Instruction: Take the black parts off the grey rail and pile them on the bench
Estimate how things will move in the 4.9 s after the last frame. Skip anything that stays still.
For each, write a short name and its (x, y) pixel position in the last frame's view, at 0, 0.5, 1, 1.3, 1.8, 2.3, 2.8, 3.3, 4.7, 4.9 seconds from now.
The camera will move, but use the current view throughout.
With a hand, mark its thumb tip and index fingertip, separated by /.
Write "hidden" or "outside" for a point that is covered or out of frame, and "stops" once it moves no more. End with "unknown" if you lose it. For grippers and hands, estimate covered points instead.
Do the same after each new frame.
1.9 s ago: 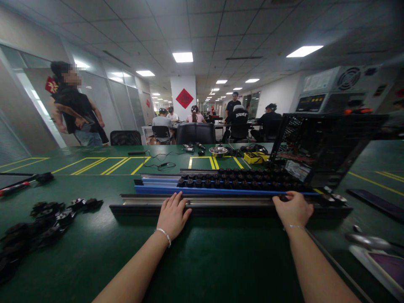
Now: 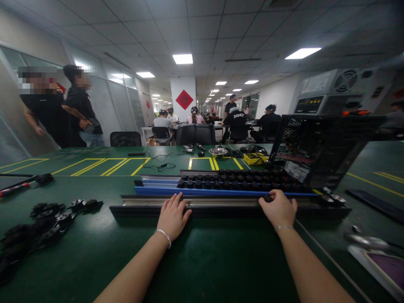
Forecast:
black plastic part with metal clip: (269, 198) (266, 198) (261, 198) (259, 198) (256, 198) (251, 198) (248, 199) (246, 198) (240, 199) (240, 199)
right hand: (263, 199)/(269, 195) (260, 199)/(266, 195) (255, 198)/(261, 195) (253, 198)/(258, 195) (251, 198)/(255, 195) (245, 198)/(250, 196) (242, 199)/(246, 197) (240, 199)/(245, 198) (233, 200)/(238, 198) (233, 200)/(237, 198)

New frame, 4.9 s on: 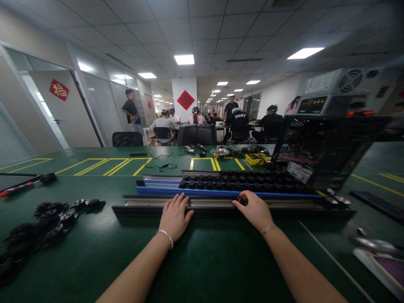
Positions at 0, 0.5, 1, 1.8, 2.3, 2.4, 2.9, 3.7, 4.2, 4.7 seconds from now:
black plastic part with metal clip: (243, 199) (242, 199) (240, 200) (237, 199) (234, 200) (233, 201) (229, 201) (222, 202) (219, 202) (215, 202)
right hand: (236, 201)/(240, 199) (234, 201)/(239, 199) (233, 201)/(238, 199) (231, 202)/(235, 200) (229, 202)/(231, 199) (229, 203)/(231, 199) (227, 204)/(227, 198) (224, 206)/(224, 203) (222, 209)/(222, 203) (219, 213)/(218, 203)

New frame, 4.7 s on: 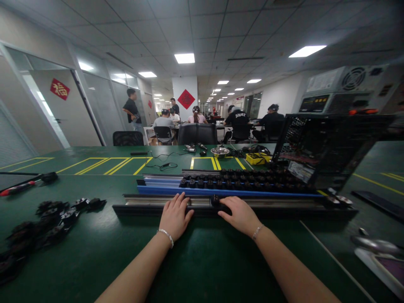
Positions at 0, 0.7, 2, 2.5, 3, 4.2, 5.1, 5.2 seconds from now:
black plastic part with metal clip: (215, 201) (212, 200) (204, 200) (202, 199) (200, 199) (193, 198) (185, 198) (185, 198)
left hand: (191, 210)/(189, 199) (191, 210)/(189, 200) (204, 226)/(209, 204) (204, 226)/(208, 201) (203, 223)/(206, 200) (196, 219)/(199, 200) (191, 216)/(192, 199) (193, 216)/(192, 197)
right hand: (220, 212)/(219, 202) (219, 214)/(216, 201) (214, 218)/(210, 202) (211, 219)/(209, 202) (208, 219)/(206, 202) (212, 217)/(209, 203) stops

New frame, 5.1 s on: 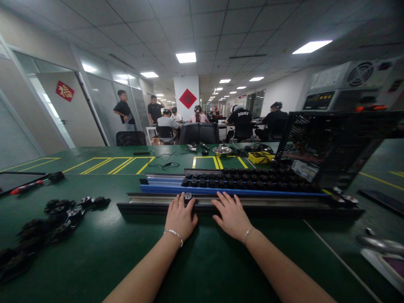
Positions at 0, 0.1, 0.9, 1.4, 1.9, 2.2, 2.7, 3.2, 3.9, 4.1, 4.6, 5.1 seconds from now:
black plastic part with metal clip: (188, 197) (188, 197) (183, 197) (181, 197) (178, 197) (176, 197) (172, 197) (168, 197) (162, 197) (160, 197) (157, 196) (154, 196)
left hand: (194, 215)/(194, 198) (196, 214)/(195, 196) (193, 207)/(190, 197) (192, 208)/(188, 196) (188, 207)/(185, 196) (187, 206)/(183, 196) (184, 202)/(180, 196) (180, 201)/(176, 197) (173, 198)/(171, 198) (171, 197)/(170, 197) (168, 197)/(167, 198) (164, 197)/(162, 197)

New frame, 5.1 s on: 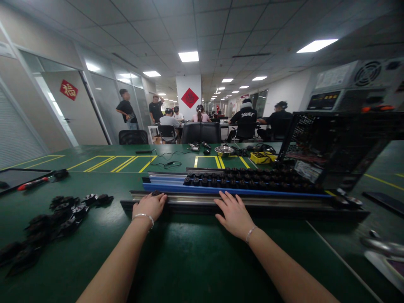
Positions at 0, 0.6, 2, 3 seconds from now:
black plastic part with metal clip: (157, 194) (153, 194) (144, 194) (135, 195)
left hand: (166, 195)/(165, 195) (162, 194)/(162, 194) (153, 195)/(152, 195) (143, 195)/(142, 194)

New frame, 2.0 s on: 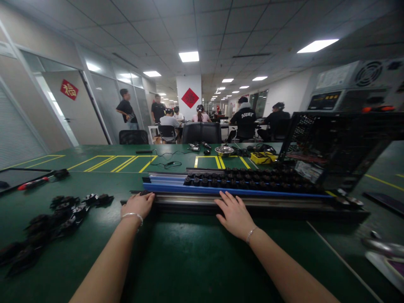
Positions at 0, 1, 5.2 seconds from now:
black plastic part with metal clip: (144, 194) (135, 195) (90, 217)
black plastic part with metal clip: (343, 204) (343, 204) (332, 203)
left hand: (153, 195)/(152, 195) (143, 195)/(143, 194) (177, 202)/(177, 194)

